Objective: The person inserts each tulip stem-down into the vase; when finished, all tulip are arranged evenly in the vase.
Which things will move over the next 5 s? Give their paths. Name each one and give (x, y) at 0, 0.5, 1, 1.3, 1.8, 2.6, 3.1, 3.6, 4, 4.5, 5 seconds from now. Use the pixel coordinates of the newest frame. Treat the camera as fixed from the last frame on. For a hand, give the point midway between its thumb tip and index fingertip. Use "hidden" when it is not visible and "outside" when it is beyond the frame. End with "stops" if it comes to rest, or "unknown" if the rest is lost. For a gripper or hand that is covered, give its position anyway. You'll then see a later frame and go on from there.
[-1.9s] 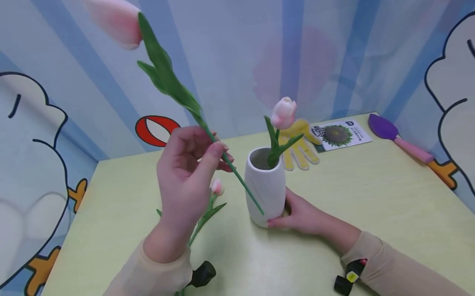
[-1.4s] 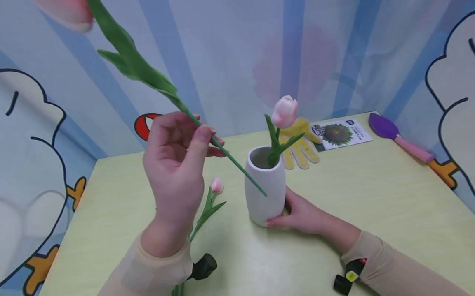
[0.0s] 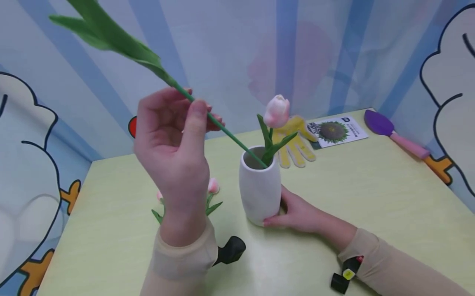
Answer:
pale pink tulip with an open petal: (150, 62) (175, 74) (208, 80) (230, 82) (261, 95) (268, 98) (278, 105) (284, 106) (288, 104) (285, 111) (279, 116)
left hand: (198, 103) (213, 113) (233, 121) (245, 128) (259, 143) (265, 138) (267, 146) (268, 144) (272, 139) stops

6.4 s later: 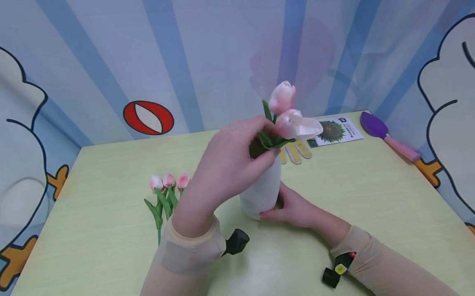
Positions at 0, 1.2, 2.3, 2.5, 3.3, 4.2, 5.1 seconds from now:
left hand: (273, 146) (267, 138) (198, 197) (197, 210) (190, 221) stops

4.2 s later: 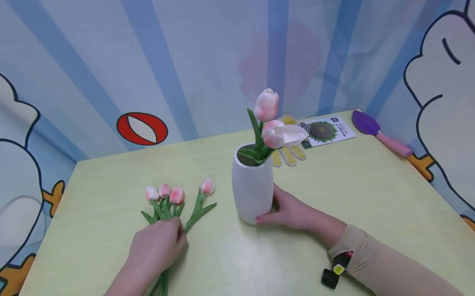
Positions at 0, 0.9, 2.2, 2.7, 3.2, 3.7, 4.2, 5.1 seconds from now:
pale pink tulip: (191, 221) (194, 220) (189, 213) (190, 209) (182, 196) (176, 183) (169, 165) (110, 108)
left hand: (185, 229) (188, 228) (194, 226) (195, 221) (192, 210) (184, 199) (188, 187) (170, 136)

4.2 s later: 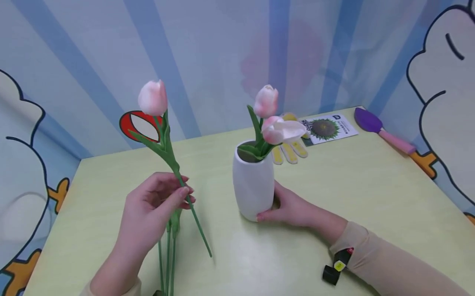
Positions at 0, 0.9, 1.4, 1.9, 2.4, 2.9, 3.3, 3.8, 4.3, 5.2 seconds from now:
pale pink tulip: (171, 160) (115, 102) (81, 91) (153, 90) (188, 103) (210, 121) (206, 127) (208, 128) (228, 136) (232, 135)
left hand: (190, 183) (172, 132) (151, 109) (202, 119) (228, 133) (240, 144) (237, 147) (241, 151) (250, 152) (249, 149)

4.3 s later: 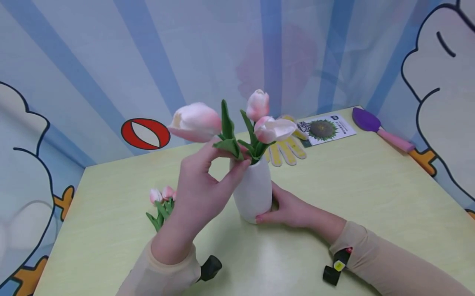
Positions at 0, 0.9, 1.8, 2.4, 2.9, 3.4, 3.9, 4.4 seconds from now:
pale pink tulip: (226, 141) (229, 139) (240, 143) (242, 146) (236, 147) stops
left hand: (246, 155) (244, 152) (245, 151) (247, 152) (236, 152) (217, 163) (182, 192) (176, 214)

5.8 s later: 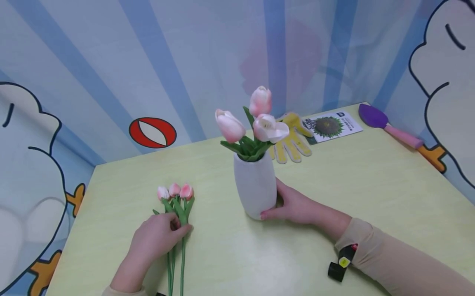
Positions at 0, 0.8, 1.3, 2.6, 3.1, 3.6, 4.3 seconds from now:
deeper pink tulip: (184, 220) (179, 212) (178, 199) (165, 152) (152, 147) (149, 137) (129, 116)
left hand: (189, 224) (186, 214) (187, 201) (184, 168) (181, 165) (178, 154) (170, 134)

